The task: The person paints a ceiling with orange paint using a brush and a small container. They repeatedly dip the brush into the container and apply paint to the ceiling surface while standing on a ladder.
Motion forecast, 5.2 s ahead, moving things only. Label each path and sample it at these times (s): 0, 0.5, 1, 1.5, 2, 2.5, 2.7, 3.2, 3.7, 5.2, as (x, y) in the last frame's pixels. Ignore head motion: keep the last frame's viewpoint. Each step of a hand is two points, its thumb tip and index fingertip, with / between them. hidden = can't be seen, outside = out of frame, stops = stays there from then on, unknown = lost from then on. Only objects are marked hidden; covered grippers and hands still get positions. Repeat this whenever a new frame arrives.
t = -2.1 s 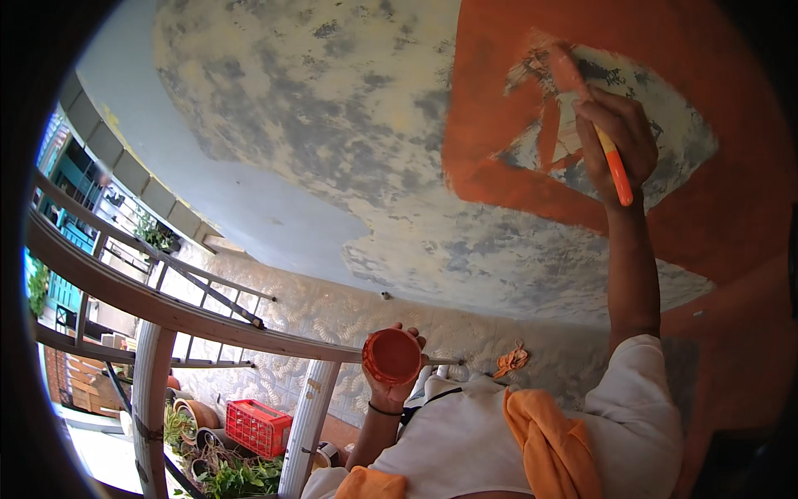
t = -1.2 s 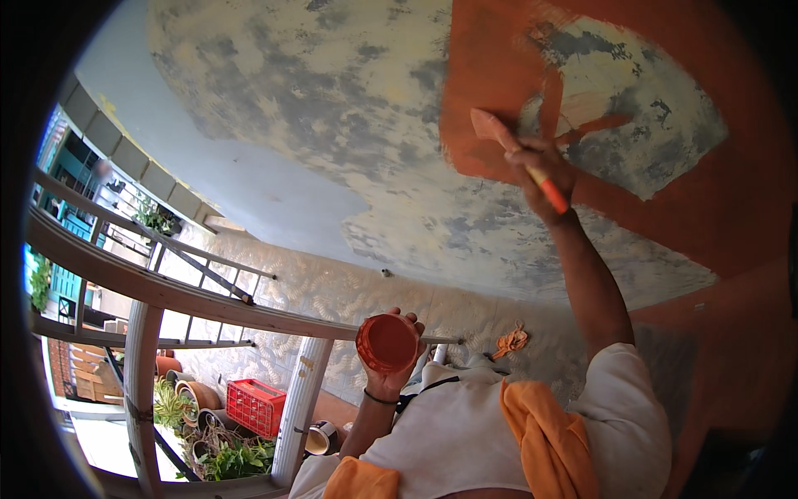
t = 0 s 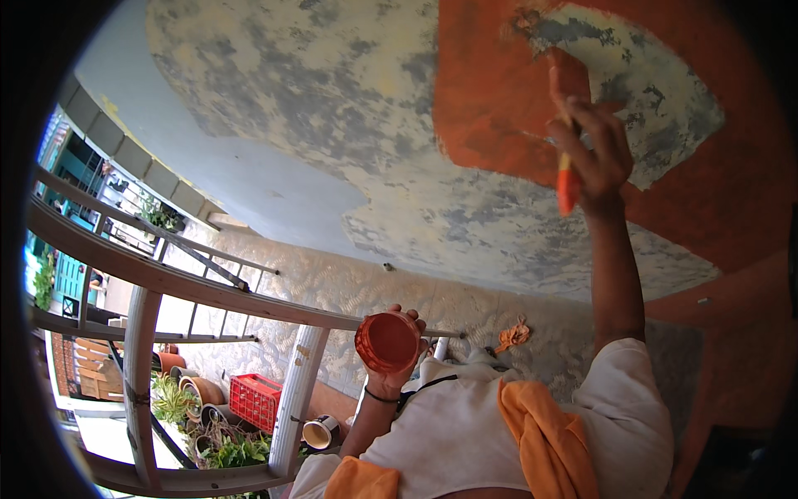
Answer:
paintbrush with orange-tipped handle: (565, 125) (550, 166) (637, 209) (568, 178) (593, 185) (592, 178) (538, 200) (656, 216) (660, 206) (611, 232)
small round orange paint container: (388, 343) (405, 330) (402, 319) (399, 324) (407, 326) (399, 324) (404, 322) (401, 325) (419, 323) (493, 342)
left hand: (364, 321)/(395, 307) (389, 310)/(419, 297) (401, 302)/(427, 289) (399, 303)/(423, 289) (406, 303)/(431, 289) (397, 304)/(421, 290) (400, 300)/(425, 286) (399, 303)/(424, 289) (417, 298)/(443, 286) (487, 322)/(507, 302)
right hand: (557, 126)/(559, 123) (533, 173)/(540, 171) (627, 203)/(635, 203) (557, 175)/(563, 170) (584, 178)/(590, 177) (583, 181)/(585, 173) (537, 200)/(541, 196) (641, 205)/(643, 202) (655, 197)/(659, 195) (611, 231)/(613, 232)

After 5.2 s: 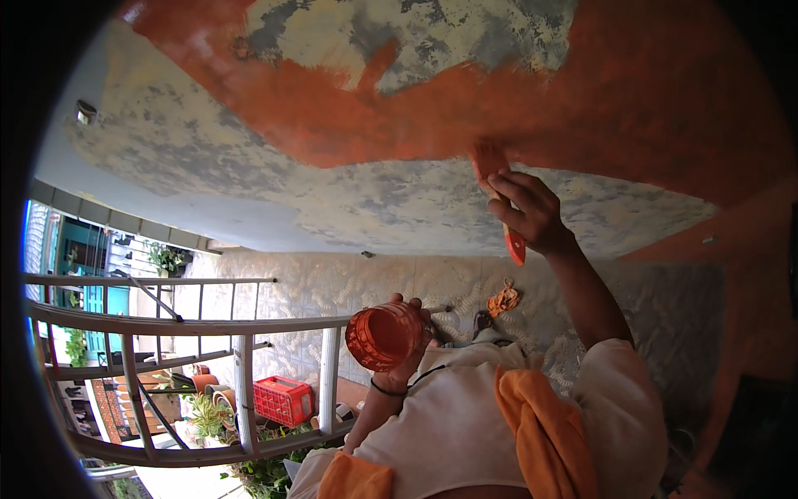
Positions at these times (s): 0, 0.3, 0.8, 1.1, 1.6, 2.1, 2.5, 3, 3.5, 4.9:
paintbrush with orange-tipped handle: (500, 195) (598, 157) (579, 202) (454, 205) (485, 205) (397, 197) (503, 193) (441, 233) (327, 299) (335, 280)
small round orange paint container: (384, 336) (387, 333) (361, 333) (341, 326) (340, 324) (332, 332) (314, 336) (340, 310) (347, 294) (352, 288)
left hand: (377, 316)/(395, 295) (380, 312)/(398, 291) (353, 313)/(374, 293) (334, 305)/(358, 289) (337, 303)/(358, 287) (325, 311)/(344, 293) (304, 318)/(322, 301) (312, 298)/(333, 284) (315, 279)/(339, 268) (322, 273)/(346, 263)
right hand: (501, 193)/(502, 195) (567, 152)/(567, 151) (552, 194)/(557, 191) (457, 202)/(455, 201) (486, 196)/(486, 195) (393, 201)/(391, 194) (493, 189)/(493, 186) (453, 230)/(458, 222) (332, 308)/(325, 292) (338, 286)/(335, 272)

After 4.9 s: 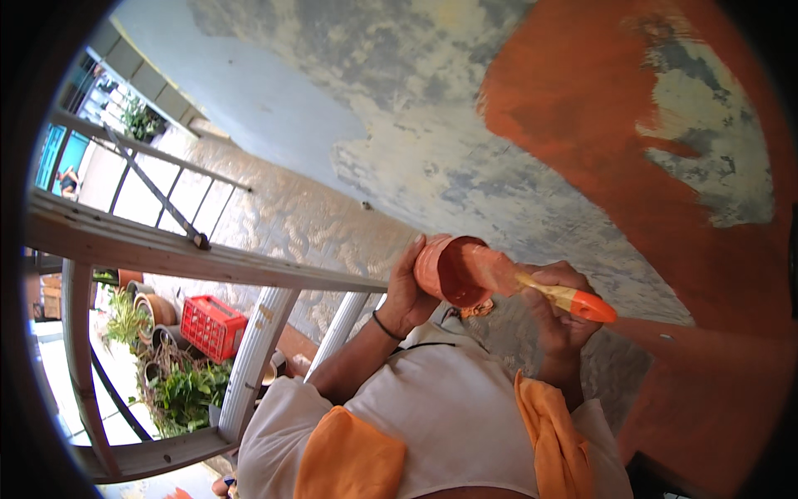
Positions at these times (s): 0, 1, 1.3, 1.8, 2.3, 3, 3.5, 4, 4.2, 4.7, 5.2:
paintbrush with orange-tipped handle: (530, 282) (524, 296) (526, 299) (527, 296) (530, 290) (543, 236) (699, 159) (701, 164) (659, 91) (690, 83) (750, 217)
small round orange paint container: (453, 269) (449, 276) (450, 277) (447, 277) (448, 276) (451, 264) (418, 264) (409, 266) (407, 264) (407, 271) (434, 282)
left hand: (419, 234)/(453, 237) (417, 242)/(453, 243) (412, 241)/(453, 245) (412, 244)/(449, 245) (411, 242)/(452, 243) (419, 231)/(451, 230) (395, 238)/(424, 234) (383, 239)/(416, 235) (381, 240)/(414, 236) (381, 246)/(416, 241) (413, 257)/(449, 254)
right hand: (526, 289)/(539, 276) (521, 303)/(533, 291) (521, 308)/(533, 296) (527, 307)/(540, 294) (555, 287)/(557, 287) (577, 248)/(569, 238) (696, 157)/(705, 155) (691, 154)/(703, 157) (661, 101)/(680, 102) (687, 79)/(702, 87) (756, 219)/(755, 220)

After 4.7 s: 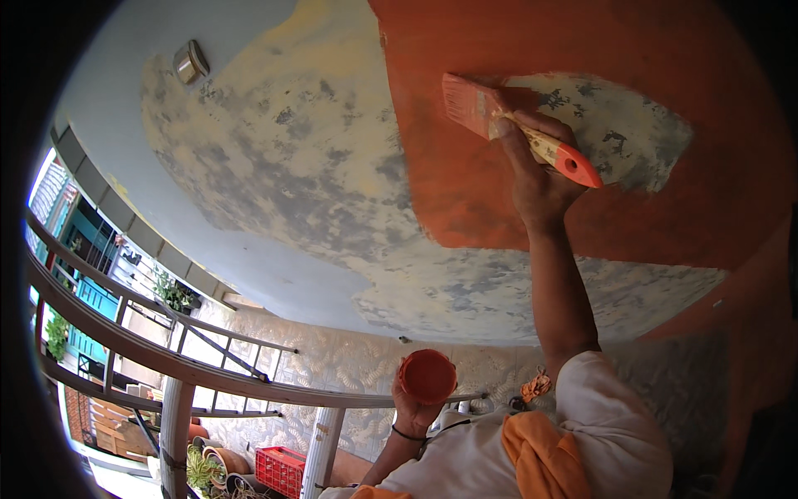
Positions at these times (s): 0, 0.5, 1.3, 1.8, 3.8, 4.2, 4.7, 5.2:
paintbrush with orange-tipped handle: (514, 127) (665, 155) (647, 188) (606, 147) (472, 55) (429, 129) (440, 154) (603, 189)
small round orange paint container: (428, 377) (450, 378) (477, 372) (471, 369) (446, 382) (439, 378) (440, 377) (433, 381)
left hand: (401, 364)/(427, 352) (425, 365)/(454, 352) (456, 358)/(484, 346) (449, 354)/(478, 343) (411, 368)/(438, 358) (402, 366)/(424, 357) (404, 366)/(428, 355) (409, 367)/(440, 355)
right hand: (509, 127)/(524, 120) (669, 151)/(674, 150) (642, 182)/(655, 174) (603, 148)/(611, 136) (454, 92)/(438, 86) (423, 136)/(421, 136) (451, 149)/(444, 153) (598, 194)/(607, 187)

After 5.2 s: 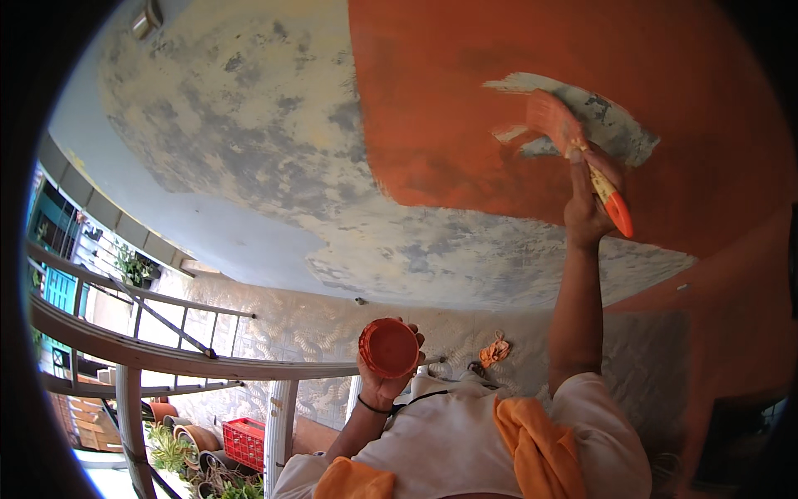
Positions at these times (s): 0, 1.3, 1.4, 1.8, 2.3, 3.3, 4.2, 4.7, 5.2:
paintbrush with orange-tipped handle: (580, 153) (550, 117) (480, 154) (601, 128) (620, 184) (636, 198) (598, 177) (669, 177) (630, 154)
small round orange paint container: (389, 348) (384, 356) (385, 354) (382, 354) (382, 352) (400, 354) (403, 353) (407, 347) (409, 343)
left hand: (364, 333)/(396, 320) (357, 343)/(389, 326) (357, 342)/(389, 325) (356, 340)/(388, 324) (361, 338)/(393, 321) (385, 337)/(416, 321) (390, 338)/(417, 323) (396, 330)/(423, 316) (391, 327)/(425, 314)
right hand: (574, 158)/(584, 152) (537, 118)/(534, 112) (488, 151)/(480, 147) (565, 123)/(574, 116) (608, 180)/(616, 178) (630, 197)/(637, 197) (597, 183)/(602, 179) (656, 170)/(661, 165) (622, 151)/(624, 148)

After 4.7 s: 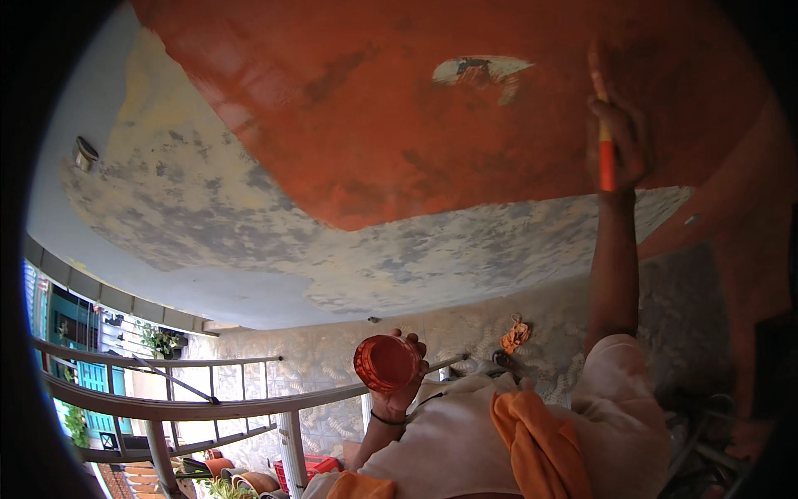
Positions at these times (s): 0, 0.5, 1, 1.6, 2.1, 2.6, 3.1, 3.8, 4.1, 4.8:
paintbrush with orange-tipped handle: (603, 112) (541, 105) (497, 109) (541, 54) (394, 248) (351, 219) (213, 3) (185, 26) outside hidden
left hand: (373, 349)/(395, 331) (367, 347)/(397, 328) (357, 356)/(388, 334) (352, 360)/(382, 340) (352, 357)/(373, 343) (348, 364)/(366, 349) (350, 367)/(368, 352) (350, 368)/(370, 347) (349, 369)/(369, 346) (350, 356)/(372, 342)
right hand: (586, 110)/(588, 102) (529, 106)/(531, 101) (500, 108)/(498, 101) (511, 55)/(507, 50) (397, 248)/(392, 250) (357, 219)/(354, 220) (224, 41)/(210, 47) (180, 27)/(193, 23) unknown

